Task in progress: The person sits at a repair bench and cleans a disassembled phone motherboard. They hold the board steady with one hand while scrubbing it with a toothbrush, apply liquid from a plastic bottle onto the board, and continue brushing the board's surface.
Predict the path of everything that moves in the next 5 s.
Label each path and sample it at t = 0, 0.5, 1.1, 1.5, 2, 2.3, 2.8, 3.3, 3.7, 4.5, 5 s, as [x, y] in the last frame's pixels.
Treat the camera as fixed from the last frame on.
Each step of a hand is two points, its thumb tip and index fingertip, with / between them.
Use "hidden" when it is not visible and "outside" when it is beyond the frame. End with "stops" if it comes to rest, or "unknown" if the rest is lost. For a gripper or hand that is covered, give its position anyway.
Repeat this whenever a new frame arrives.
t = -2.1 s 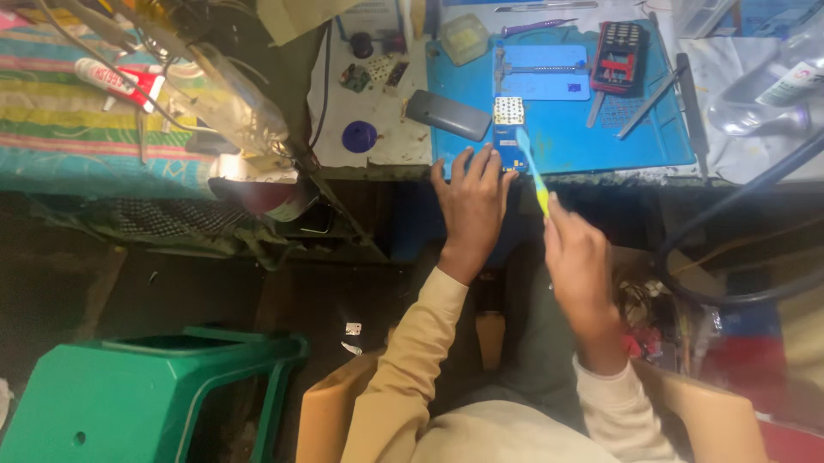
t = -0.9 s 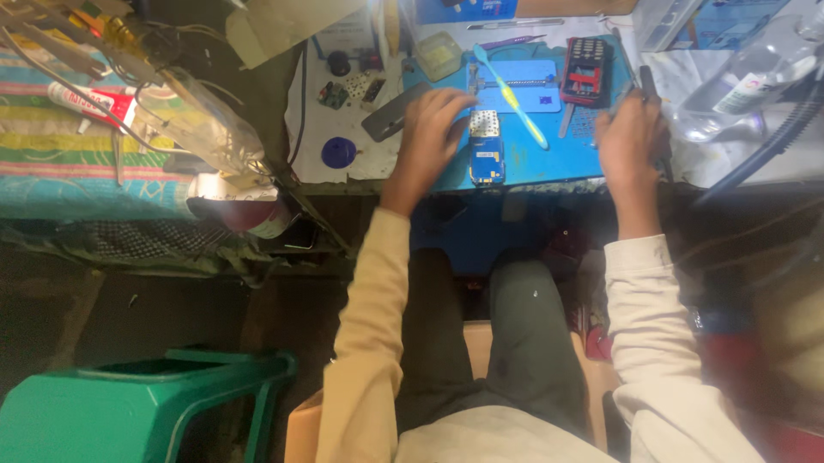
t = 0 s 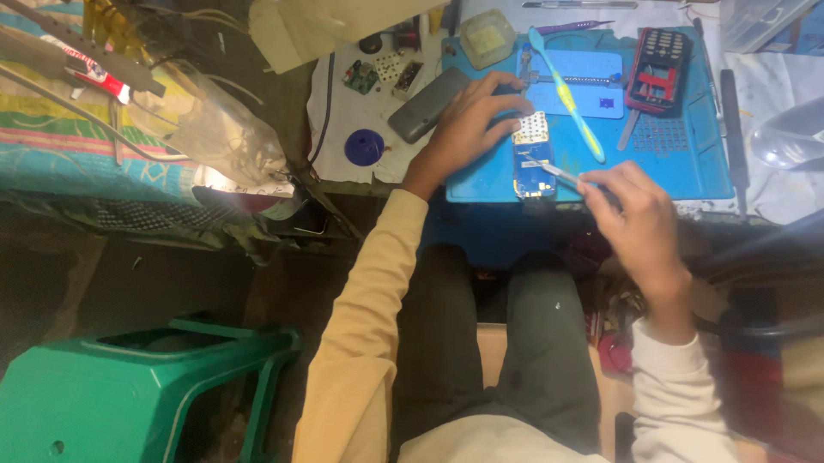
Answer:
silver craft knife: [575, 180] [561, 163] [562, 163] [571, 202] [574, 198] [574, 198] [576, 199] [627, 164] [664, 127] [594, 165] [589, 159]
left hand: [516, 127]/[526, 114] [523, 136]/[527, 112] [525, 136]/[527, 113] [529, 145]/[527, 115] [532, 142]/[531, 113] [533, 143]/[532, 115] [538, 143]/[534, 114] [533, 122]/[537, 96] [526, 207]/[532, 197] [526, 176]/[518, 172] [531, 195]/[529, 188]
right hand: [585, 190]/[586, 179] [586, 187]/[570, 168] [589, 184]/[573, 166] [614, 225]/[579, 203] [621, 225]/[582, 200] [623, 224]/[583, 201] [616, 225]/[583, 202] [641, 179]/[636, 165] [668, 135]/[666, 121] [571, 158]/[570, 148] [573, 160]/[571, 149]

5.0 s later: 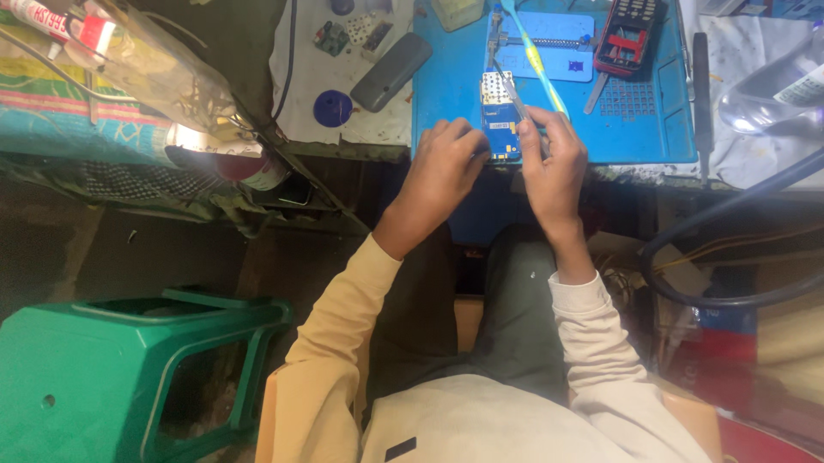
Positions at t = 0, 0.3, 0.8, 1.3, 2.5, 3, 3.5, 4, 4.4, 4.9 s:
silver craft knife: [523, 111] [523, 113] [521, 116] [521, 115] [525, 116] [526, 117] [526, 119] [534, 152] [542, 169] [537, 169]
left hand: [485, 156]/[483, 148] [480, 157]/[482, 156] [483, 158]/[481, 144] [481, 145]/[485, 137] [483, 146]/[490, 138] [487, 143]/[485, 142] [486, 121]/[486, 117] [494, 184]/[484, 166] [514, 171]/[476, 99] [494, 178]/[506, 86]
right hand: [523, 120]/[524, 110] [522, 122]/[524, 112] [521, 123]/[523, 113] [521, 123]/[523, 112] [525, 122]/[527, 111] [524, 123]/[528, 113] [524, 123]/[527, 114] [535, 165]/[529, 149] [552, 194]/[538, 165] [547, 189]/[535, 170]

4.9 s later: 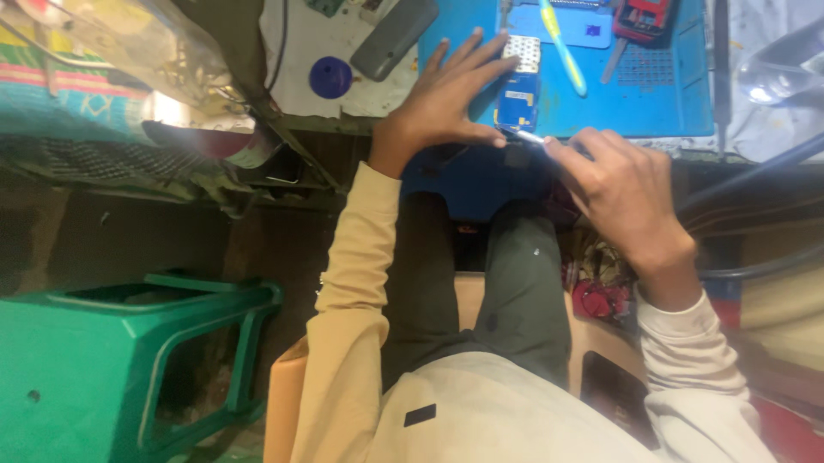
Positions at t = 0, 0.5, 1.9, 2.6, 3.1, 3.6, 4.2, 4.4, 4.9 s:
left hand: [500, 155]/[514, 55] [505, 152]/[514, 66] [508, 151]/[526, 78] stops
right hand: [561, 166]/[550, 147] [569, 173]/[554, 148] [568, 159]/[561, 143] [572, 149]/[564, 135] [555, 173]/[550, 152] [557, 174]/[551, 151] [554, 154]/[549, 135] [558, 166]/[554, 145] [558, 156]/[555, 136]

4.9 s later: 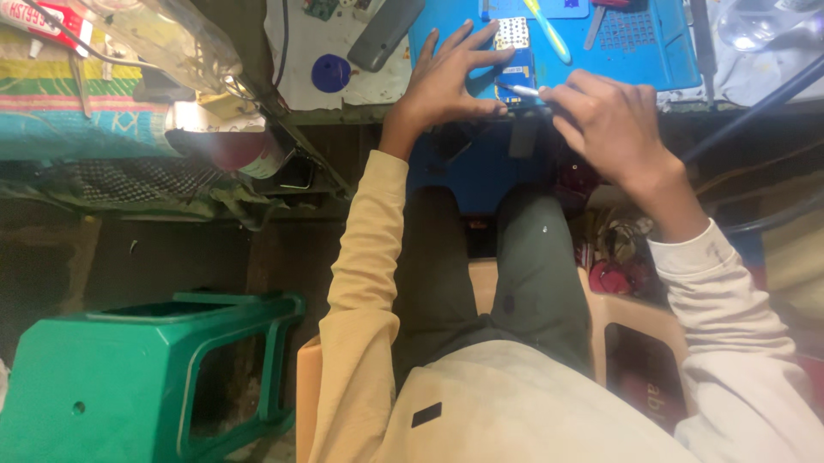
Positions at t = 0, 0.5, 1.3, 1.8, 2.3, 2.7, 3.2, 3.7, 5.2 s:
blue phone motherboard: [515, 63] [512, 62] [513, 61] [515, 61] [513, 58] [514, 57] [511, 56] [502, 51] [498, 54]
silver craft knife: [548, 96] [552, 92] [549, 92] [547, 88] [544, 92] [543, 90] [575, 78] [644, 29] [600, 82]
left hand: [500, 119]/[512, 52] [498, 120]/[510, 53] [500, 120]/[509, 53] [498, 120]/[510, 54] [500, 117]/[511, 43] [508, 117]/[496, 19] [503, 104]/[495, 16] [478, 97]/[488, 70] [545, 156]/[534, 94]
right hand: [554, 118]/[548, 98] [555, 116]/[549, 94] [550, 115]/[547, 94] [547, 112]/[542, 91] [544, 117]/[539, 94] [541, 114]/[536, 90] [570, 79]/[570, 57] [649, 46]/[650, 24] [587, 109]/[592, 86]

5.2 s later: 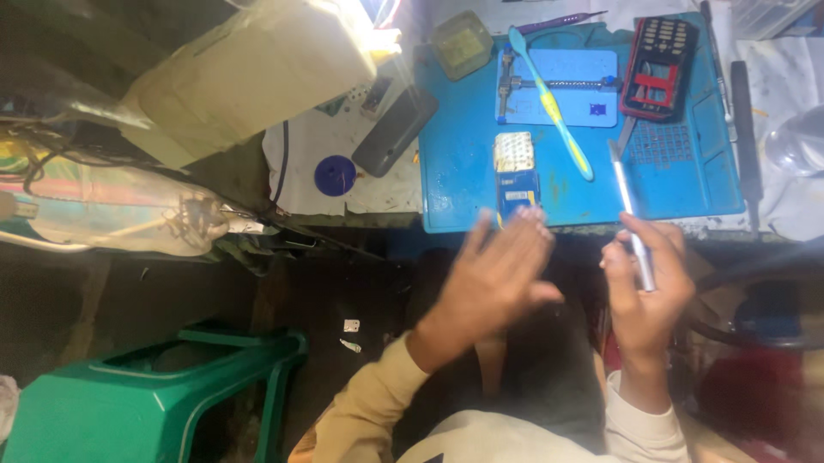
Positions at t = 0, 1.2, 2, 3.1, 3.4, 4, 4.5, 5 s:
silver craft knife: [631, 219] [569, 278] [572, 259] [592, 260] [599, 255] [592, 245] [582, 252] [578, 247]
left hand: [564, 295]/[554, 229] [536, 242]/[507, 147] [533, 240]/[508, 153] [533, 239]/[509, 152] [534, 239]/[508, 153] [529, 235]/[510, 150] stops
right hand: [614, 246]/[621, 220] [563, 279]/[562, 253] [560, 264]/[557, 239] [582, 251]/[572, 230] [588, 247]/[576, 229] [582, 242]/[570, 223] [579, 252]/[565, 231] [571, 247]/[559, 225]

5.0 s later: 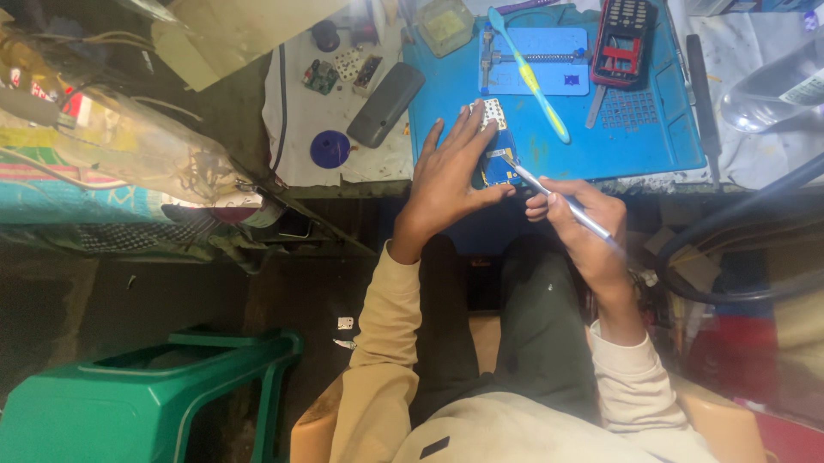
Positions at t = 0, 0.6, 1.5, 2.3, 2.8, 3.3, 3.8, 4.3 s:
silver craft knife: [559, 199] [554, 206] [548, 210] [542, 193] [546, 202] [529, 186] [550, 206] [537, 194]
right hand: [552, 198]/[541, 183] [546, 203]/[534, 186] [547, 205]/[533, 188] [534, 192]/[524, 176] [541, 199]/[529, 184] [521, 184]/[512, 171] [538, 200]/[527, 188] [525, 186]/[518, 173]

